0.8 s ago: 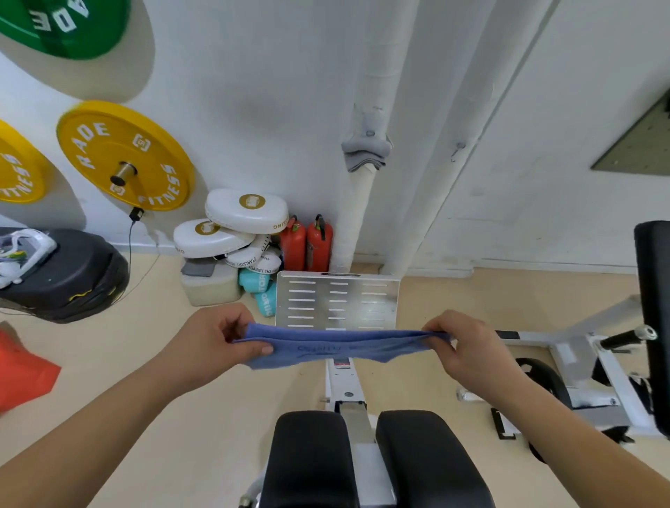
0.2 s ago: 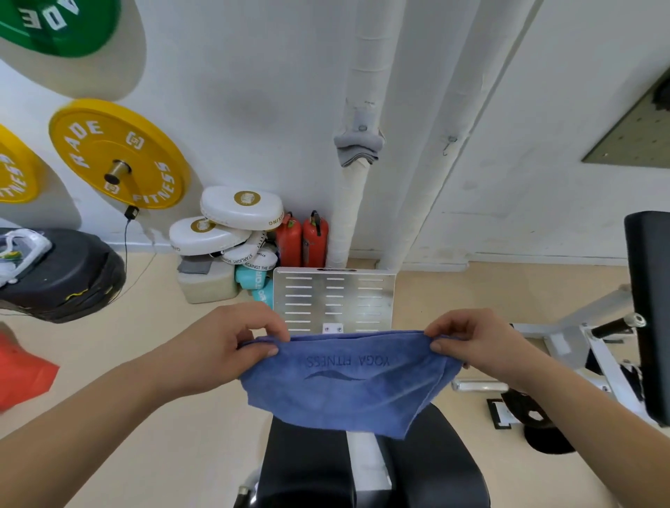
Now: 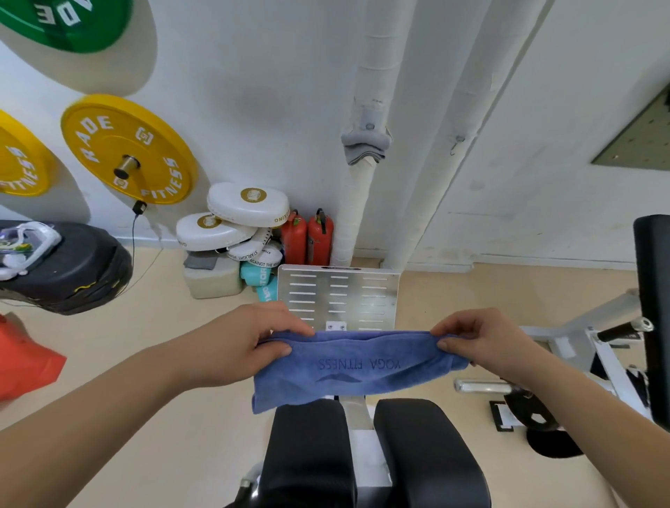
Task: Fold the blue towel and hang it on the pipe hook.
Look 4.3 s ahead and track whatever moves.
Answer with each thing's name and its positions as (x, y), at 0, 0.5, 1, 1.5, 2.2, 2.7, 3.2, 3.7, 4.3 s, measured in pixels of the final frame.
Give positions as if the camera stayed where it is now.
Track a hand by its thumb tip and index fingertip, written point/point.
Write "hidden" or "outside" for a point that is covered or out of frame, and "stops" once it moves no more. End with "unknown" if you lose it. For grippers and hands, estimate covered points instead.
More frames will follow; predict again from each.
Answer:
blue towel: (354, 364) (362, 368) (360, 352) (365, 405) outside (341, 490) (329, 475) (310, 472) (297, 478)
left hand: (287, 342)/(316, 334) (283, 335)/(282, 339) (294, 332)/(277, 334) (279, 427)/(280, 419) outside (262, 453)/(264, 464) (273, 442)/(264, 460) (265, 453)/(253, 466) (268, 457)/(259, 452)
right hand: (445, 345)/(433, 339) (455, 341)/(451, 341) (462, 345)/(451, 345) (457, 416)/(440, 395) outside (412, 457)/(402, 453) (387, 435)/(389, 416) (339, 491)/(334, 459) (319, 468)/(313, 464)

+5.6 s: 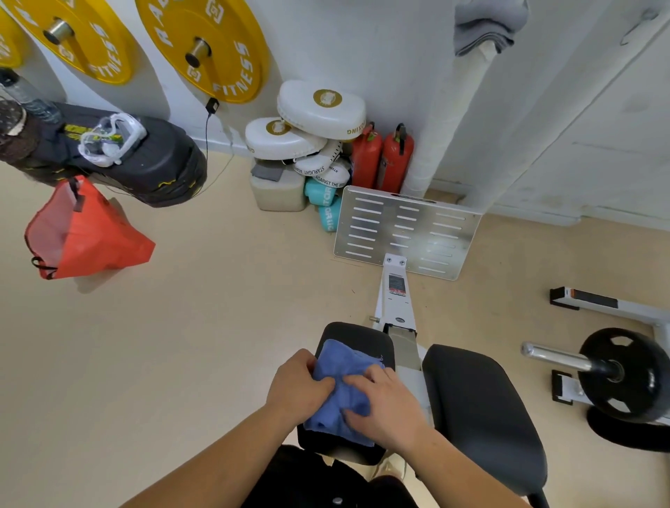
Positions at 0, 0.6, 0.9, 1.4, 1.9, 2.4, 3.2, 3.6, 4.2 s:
blue towel: (343, 390) (367, 394) (377, 396) outside (199, 430) (131, 184) outside outside (645, 14)
left hand: (328, 376)/(319, 371) (377, 396)/(353, 358) (384, 405)/(362, 374) outside (145, 464)/(171, 406) (88, 190)/(94, 158) outside outside (610, 21)/(617, 15)
right hand: (347, 403)/(342, 381) (396, 406)/(387, 381) (394, 431)/(394, 400) outside (230, 427)/(255, 392) (160, 195)/(179, 186) (491, 1)/outside outside (665, 9)/outside

